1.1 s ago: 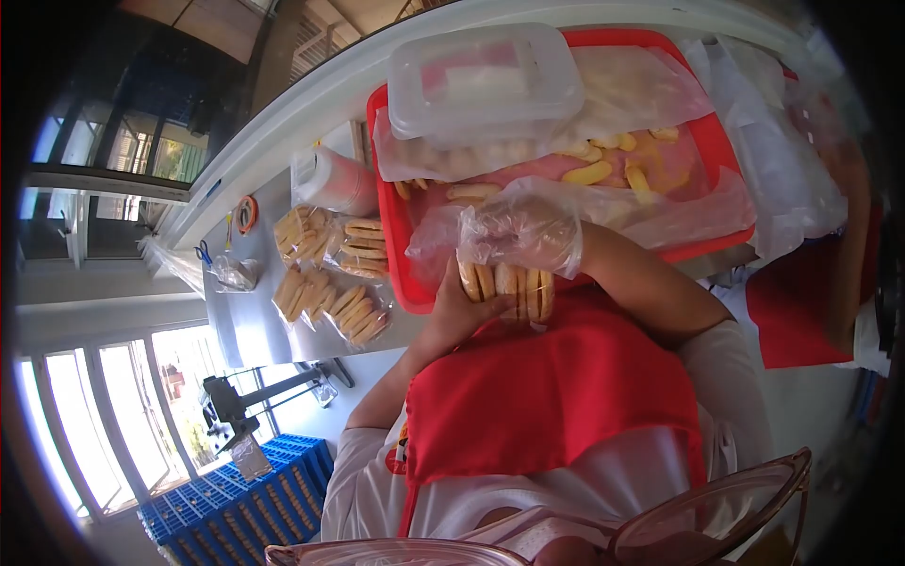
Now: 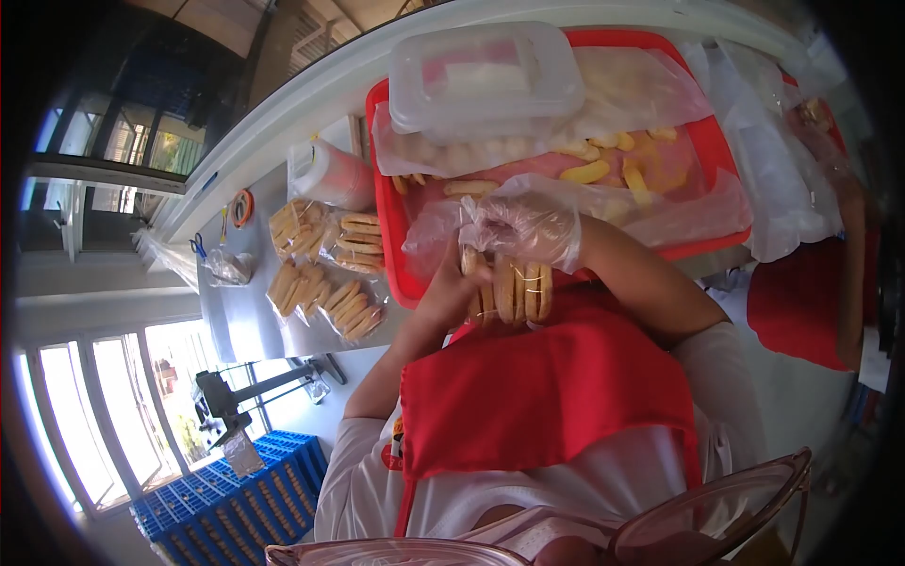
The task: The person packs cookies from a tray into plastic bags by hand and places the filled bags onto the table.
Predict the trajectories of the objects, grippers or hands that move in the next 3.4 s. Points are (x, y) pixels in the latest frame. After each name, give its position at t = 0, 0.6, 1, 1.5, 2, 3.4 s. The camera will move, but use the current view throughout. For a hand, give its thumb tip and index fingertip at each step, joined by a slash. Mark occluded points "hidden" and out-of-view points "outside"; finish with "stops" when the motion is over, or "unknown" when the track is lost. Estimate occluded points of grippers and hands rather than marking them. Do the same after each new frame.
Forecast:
clear bag filled with cookies: (508, 287) (297, 316) (327, 318) stops
translucent white cover sheet: (619, 224) (619, 224) (619, 224) (619, 224) (619, 224) (560, 238)
left hand: (492, 265)/(484, 229) (307, 302)/(292, 275) (325, 303)/(306, 280) (335, 277)/(300, 264) (317, 172)/(314, 167) (412, 274)/(413, 259)
right hand: (478, 238)/(466, 230) (587, 180)/(581, 160) (580, 194)/(574, 179) (578, 195)/(572, 176) (579, 191)/(572, 177) (469, 243)/(451, 222)

